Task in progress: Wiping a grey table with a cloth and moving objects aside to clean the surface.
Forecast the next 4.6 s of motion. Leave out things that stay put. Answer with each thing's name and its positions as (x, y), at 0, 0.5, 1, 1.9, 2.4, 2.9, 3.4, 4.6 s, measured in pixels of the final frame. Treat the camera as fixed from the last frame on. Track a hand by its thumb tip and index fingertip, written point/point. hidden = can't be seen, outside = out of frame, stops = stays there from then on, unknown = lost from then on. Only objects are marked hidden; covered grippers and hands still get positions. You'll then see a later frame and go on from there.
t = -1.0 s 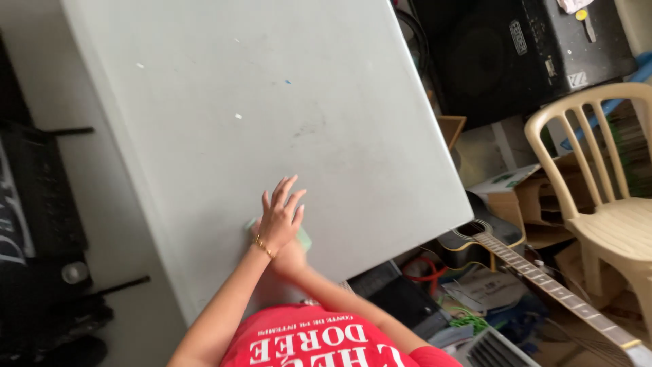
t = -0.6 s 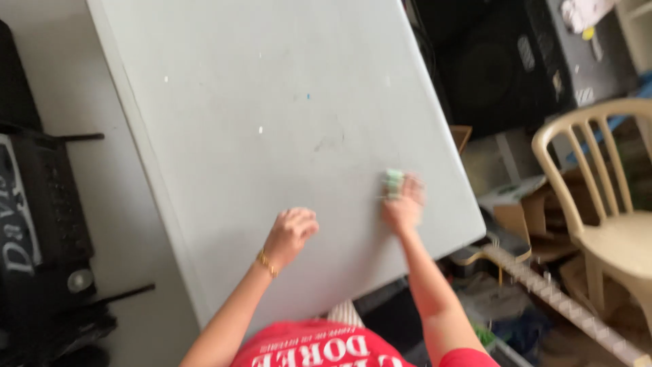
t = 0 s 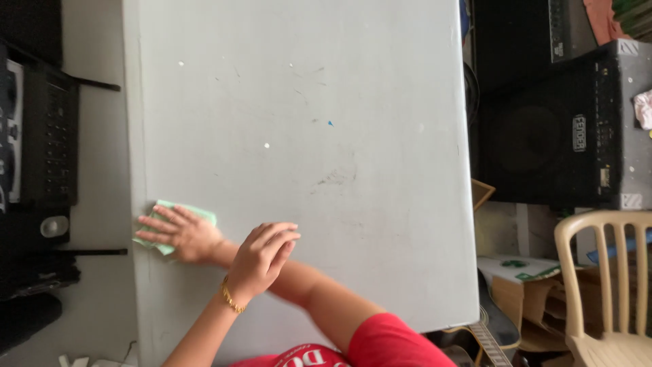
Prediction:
light green cleaning cloth: (177, 225) (465, 185) (142, 163) (174, 118) (465, 288) (331, 332) (469, 299) (159, 260)
left hand: (288, 240)/(291, 234) (266, 235)/(270, 234) (192, 205)/(200, 201) (223, 204)/(230, 199) (276, 263)/(283, 261) (307, 358)/(313, 358) (343, 318)/(347, 318) outside
right hand: (184, 217)/(154, 199) (466, 174)/(465, 180) (137, 186)/(108, 164) (177, 129)/(157, 103) (466, 268)/(473, 271) (336, 326)/(348, 333) (474, 281)/(486, 281) (134, 296)/(129, 276)

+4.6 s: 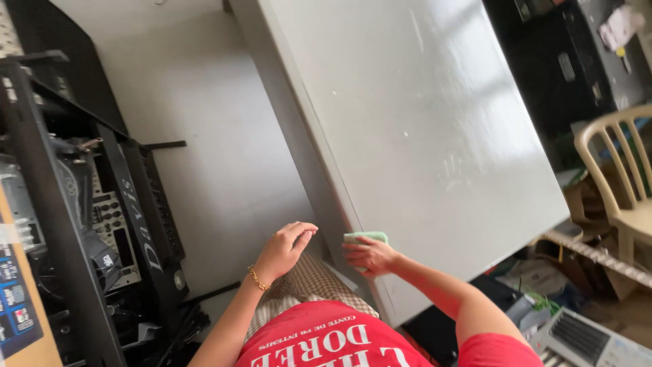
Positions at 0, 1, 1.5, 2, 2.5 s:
light green cleaning cloth: (366, 241) outside outside outside outside
left hand: (310, 231)/(313, 229) outside outside outside outside
right hand: (360, 271)/(350, 260) outside outside outside outside

